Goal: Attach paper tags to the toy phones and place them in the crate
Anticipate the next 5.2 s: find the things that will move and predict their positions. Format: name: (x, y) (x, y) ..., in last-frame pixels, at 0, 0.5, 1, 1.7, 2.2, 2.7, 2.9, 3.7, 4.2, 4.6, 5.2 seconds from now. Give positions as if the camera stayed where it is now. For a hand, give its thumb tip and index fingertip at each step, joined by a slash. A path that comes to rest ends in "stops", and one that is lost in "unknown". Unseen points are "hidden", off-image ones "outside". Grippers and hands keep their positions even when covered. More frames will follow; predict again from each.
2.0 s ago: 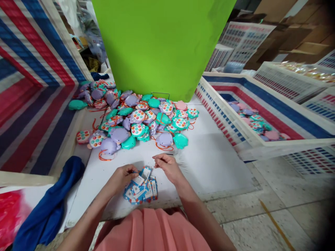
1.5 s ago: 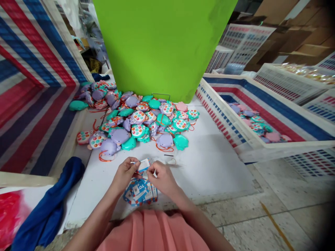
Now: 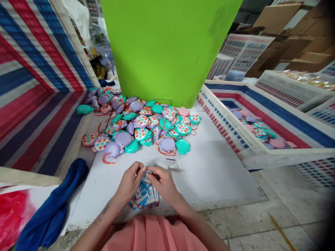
purple toy phone: (112, 150) (112, 150) (113, 148) (130, 153) (137, 158) (141, 159) (141, 160) (142, 166) stops
left hand: (145, 168)/(144, 173) (115, 160)/(115, 160) (117, 160)/(117, 160) (134, 162)/(133, 164) (143, 165)/(145, 165) (145, 165)/(149, 162) (149, 175)/(157, 174) (141, 166)/(142, 164) (140, 165)/(143, 163) (140, 166)/(140, 165) (140, 168)/(139, 168)
right hand: (148, 175)/(145, 170) (153, 171)/(150, 173) (153, 172)/(150, 174) (147, 165)/(144, 167) (146, 166)/(144, 168) (147, 163)/(148, 164) (148, 163)/(148, 164) (147, 165)/(144, 165) (147, 166)/(144, 168) (148, 167)/(145, 169) (148, 168)/(144, 171)

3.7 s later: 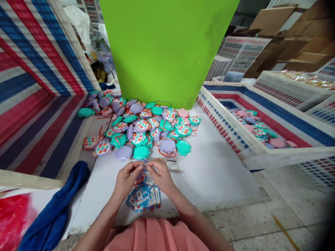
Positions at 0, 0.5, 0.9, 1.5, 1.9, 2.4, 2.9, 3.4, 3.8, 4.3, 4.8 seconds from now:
purple toy phone: (143, 168) (143, 169) (143, 169) (143, 167) (143, 166) (143, 166) (143, 166) (187, 149) hidden hidden hidden
blue and white paper tag: (148, 180) (148, 180) (148, 180) (148, 180) (148, 180) (147, 180) (147, 180) (192, 141) hidden hidden hidden
left hand: (142, 167)/(143, 166) (141, 167)/(144, 165) (141, 168)/(141, 167) (141, 169)/(141, 170) (143, 171)/(142, 171) (144, 173)/(142, 174) (145, 172)/(144, 171) (142, 170)/(144, 167) (152, 171)/(154, 168) (151, 166)/(153, 167) (141, 166)/(141, 167)
right hand: (148, 167)/(145, 167) (148, 167)/(146, 170) (149, 169)/(146, 171) (149, 170)/(146, 173) (149, 170)/(145, 172) (149, 171)/(145, 174) (148, 171)/(146, 174) (203, 131)/(201, 132) (252, 129)/(258, 123) (155, 167)/(151, 166) (164, 160)/(162, 159)

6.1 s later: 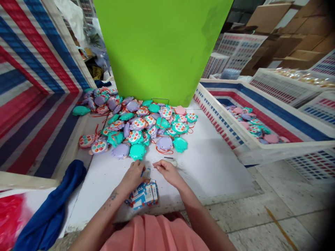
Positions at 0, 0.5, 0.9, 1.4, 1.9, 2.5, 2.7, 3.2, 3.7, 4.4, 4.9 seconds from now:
blue and white paper tag: (146, 173) (145, 173) (144, 172) (144, 172) (141, 169) (140, 171) (140, 173) (140, 169) (141, 167) stops
left hand: (147, 178)/(146, 170) (145, 177)/(145, 168) (145, 178)/(145, 168) (145, 176)/(146, 169) (143, 176)/(137, 167) (141, 177)/(139, 169) (139, 179)/(138, 171) (144, 172)/(144, 171) (144, 170)/(145, 167) (146, 171)/(149, 167) (144, 177)/(153, 165)
right hand: (157, 167)/(154, 167) (153, 171)/(150, 173) (151, 168)/(148, 170) (152, 165)/(149, 167) (150, 168)/(147, 169) (148, 168)/(145, 170) (150, 168)/(147, 170) (147, 171)/(144, 171) (151, 169)/(149, 171) (147, 168)/(145, 171) (149, 167)/(147, 169)

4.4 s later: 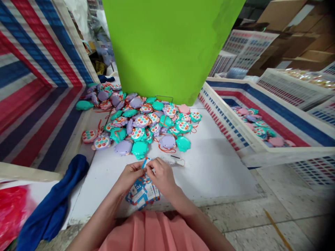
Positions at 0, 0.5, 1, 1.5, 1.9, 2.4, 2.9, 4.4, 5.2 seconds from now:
teal toy phone: (140, 149) (140, 149) (140, 149) (140, 149) (140, 149) (142, 150) (149, 156) (155, 159) (155, 157)
blue and white paper tag: (147, 164) (148, 166) (149, 173) (150, 174) (154, 175) (154, 175) (156, 173) (156, 175) (149, 170)
left hand: (149, 169)/(152, 165) (147, 175)/(156, 163) (145, 175)/(148, 177) (144, 176)/(142, 185) (130, 158)/(131, 155) (133, 156)/(133, 155) (145, 157)/(144, 161) (147, 158)/(147, 161) (150, 161)/(153, 156)
right hand: (150, 166)/(148, 169) (152, 165)/(150, 167) (149, 172)/(145, 166) (153, 175)/(149, 178) (154, 169)/(151, 175) (154, 170)/(151, 175) (154, 165)/(151, 169) (154, 167)/(151, 172) (150, 163)/(149, 163)

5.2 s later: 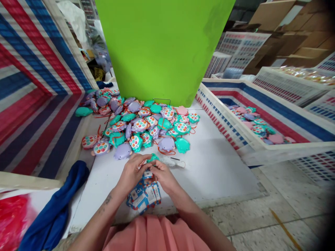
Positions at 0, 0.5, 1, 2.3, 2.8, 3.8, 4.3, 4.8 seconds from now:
teal toy phone: (153, 160) (155, 158) (153, 169) (154, 167) (160, 166) hidden hidden hidden
blue and white paper tag: (148, 174) (149, 165) (146, 174) (148, 174) (155, 155) hidden hidden hidden
left hand: (149, 164)/(152, 159) (151, 180)/(160, 175) (146, 166)/(148, 161) (145, 168)/(145, 167) (140, 163)/(141, 159) (147, 170)/(149, 165) (151, 168)/(152, 172) (149, 169)/(151, 171)
right hand: (149, 166)/(148, 166) (151, 163)/(152, 162) (151, 164)/(148, 163) (150, 167)/(148, 170) (169, 150)/(167, 152) (167, 167)/(165, 163) (166, 170)/(162, 165) (159, 171)/(156, 166)

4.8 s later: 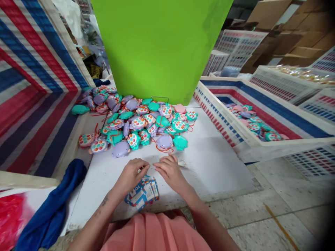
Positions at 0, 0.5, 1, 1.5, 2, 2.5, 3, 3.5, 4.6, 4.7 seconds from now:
blue and white paper tag: hidden (134, 171) (136, 172) (144, 163) (148, 162) (149, 163) (146, 162) stops
left hand: (148, 166)/(149, 169) (140, 171)/(143, 172) (132, 172)/(136, 167) (145, 161)/(146, 159) (149, 162)/(148, 159) (149, 163)/(149, 160) (146, 161)/(145, 157) (149, 164)/(148, 159) (148, 168)/(147, 157) (148, 168)/(147, 158)
right hand: (158, 168)/(154, 163) (165, 159)/(167, 159) (165, 159)/(166, 159) (152, 168)/(151, 169) (155, 166)/(155, 168) (157, 166)/(155, 167) (155, 166)/(154, 168) (155, 165)/(154, 165) stops

